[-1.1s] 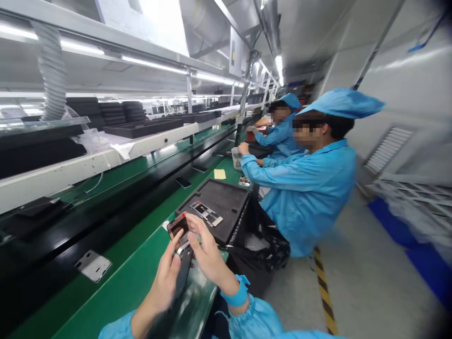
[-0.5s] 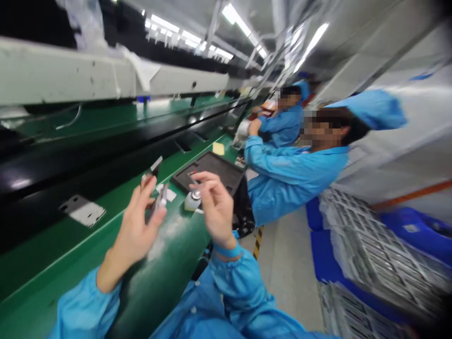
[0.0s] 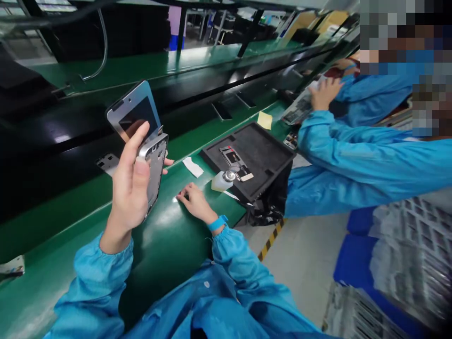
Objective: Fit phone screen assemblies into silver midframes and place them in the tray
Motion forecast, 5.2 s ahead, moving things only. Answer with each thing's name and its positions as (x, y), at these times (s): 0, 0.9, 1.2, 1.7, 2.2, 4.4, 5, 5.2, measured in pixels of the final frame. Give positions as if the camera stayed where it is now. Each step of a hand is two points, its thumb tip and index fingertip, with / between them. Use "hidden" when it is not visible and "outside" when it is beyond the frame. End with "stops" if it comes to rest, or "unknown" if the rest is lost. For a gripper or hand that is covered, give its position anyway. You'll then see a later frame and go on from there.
silver phone midframe: (153, 171) (166, 196) (158, 204) (156, 187) (161, 188) (197, 215) (174, 204) (173, 209)
phone screen assembly: (134, 115) (202, 171) (251, 176) (225, 189) (198, 193) (200, 217) (174, 203) (173, 208)
left hand: (138, 158)/(147, 125) (135, 144)/(182, 141) (97, 154)/(182, 163) (101, 153)/(138, 127) (127, 180)/(137, 144) (202, 184)/(211, 175) (128, 150)/(157, 146) (126, 164)/(163, 146)
right hand: (176, 196)/(179, 200) (216, 192)/(194, 184) (263, 199)/(221, 184) (219, 229)/(216, 187) (201, 234)/(196, 191) (211, 181)/(200, 193) (199, 226)/(195, 239) (195, 231)/(199, 246)

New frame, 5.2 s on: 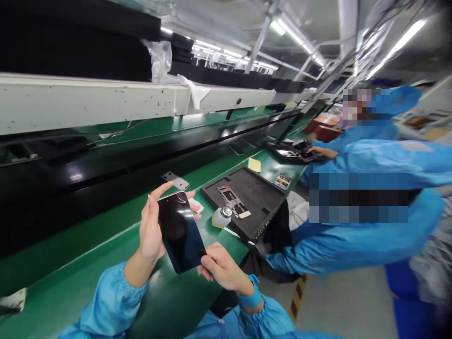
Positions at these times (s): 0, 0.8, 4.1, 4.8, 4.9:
silver phone midframe: (181, 233) (174, 217) hidden hidden hidden
phone screen assembly: (181, 232) (179, 216) (201, 169) stops
silver phone midframe: (175, 180) (175, 180) (209, 161) (179, 199) (175, 201)
left hand: (156, 193)/(176, 184) (141, 180)/(159, 179) (204, 145)/(203, 147) (177, 211)/(177, 176) (174, 215)/(172, 175)
right hand: (198, 256)/(204, 280) (176, 262)/(170, 275) (231, 206)/(236, 195) (233, 202)/(238, 197) (233, 202)/(239, 197)

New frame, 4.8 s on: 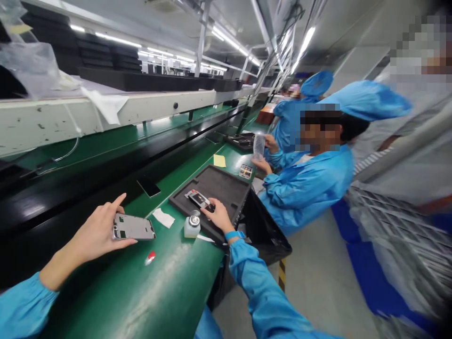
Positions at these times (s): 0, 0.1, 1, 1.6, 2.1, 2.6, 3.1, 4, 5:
silver phone midframe: (133, 228) (126, 233) (151, 316) (159, 295) (171, 283) (91, 264) (95, 262) (111, 283) (103, 337)
phone screen assembly: (200, 200) (201, 201) (167, 238) (159, 261) (165, 272) (66, 224) (74, 221) (131, 235) (167, 271)
clear film with red tab: hidden hidden (163, 213) (173, 237) (175, 248) (160, 253) (152, 263) hidden hidden
left hand: (131, 244)/(127, 201) (126, 251)/(119, 202) (127, 281)/(167, 254) (153, 299)/(169, 248) (169, 308)/(177, 256) (61, 255)/(100, 219) (63, 245)/(102, 219) (68, 249)/(130, 237) (34, 294)/(122, 244)
right hand: (201, 208)/(205, 202) (201, 208)/(206, 201) (170, 262)/(177, 234) (176, 267)/(169, 241) (181, 251)/(180, 246) (157, 251)/(162, 256) (154, 257)/(156, 261) (165, 241)/(138, 255) (189, 308)/(154, 263)

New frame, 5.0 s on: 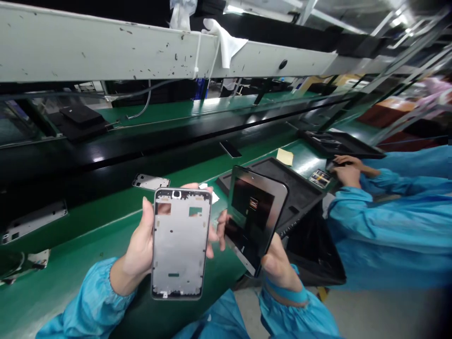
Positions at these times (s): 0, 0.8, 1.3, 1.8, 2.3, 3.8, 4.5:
silver phone midframe: (181, 244) (169, 212) (192, 222) (193, 215) (193, 207) (199, 244) (168, 216)
phone screen assembly: (254, 218) (209, 231) (209, 213) (201, 210) (197, 208) (200, 245) (168, 215)
left hand: (150, 187)/(203, 183) (141, 183)/(159, 159) (184, 209)/(180, 179) (198, 206)/(186, 181) (166, 194)/(177, 168) unknown
right hand: (264, 260)/(221, 213) (215, 270)/(208, 224) (210, 257)/(207, 204) (196, 248)/(196, 199) (191, 231)/(185, 193) (215, 200)/(201, 220) (191, 237)/(197, 251)

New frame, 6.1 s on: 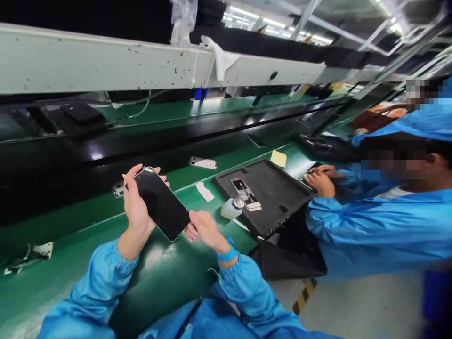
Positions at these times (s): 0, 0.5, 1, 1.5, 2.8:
silver phone midframe: (161, 204) (185, 232) (194, 196) hidden hidden
phone screen assembly: (162, 203) (185, 232) (198, 194) hidden (220, 151)
silver phone midframe: (203, 163) (203, 163) (203, 163) (203, 163) (176, 168)
phone screen assembly: (245, 193) (245, 193) (245, 193) (245, 185) (260, 182)
left hand: (125, 169)/(142, 167) (190, 185)/(200, 194) (188, 158)/(198, 165) unknown
right hand: (190, 211)/(194, 236) (210, 198)/(187, 208) (274, 193)/(246, 187) (244, 196)/(250, 185) (255, 180)/(261, 180)

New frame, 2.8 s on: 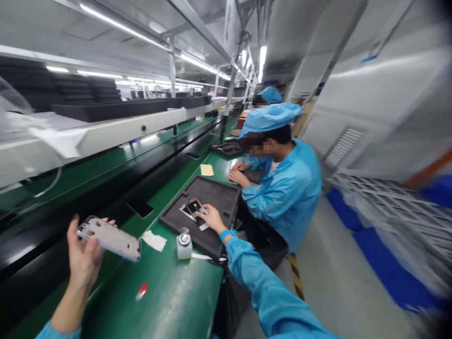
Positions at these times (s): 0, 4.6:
silver phone midframe: (111, 238) (115, 310)
phone screen assembly: (197, 210) (166, 281)
left hand: (100, 232)/(80, 212) (32, 317)/(123, 294)
right hand: (194, 209)/(198, 206) outside/(149, 264)

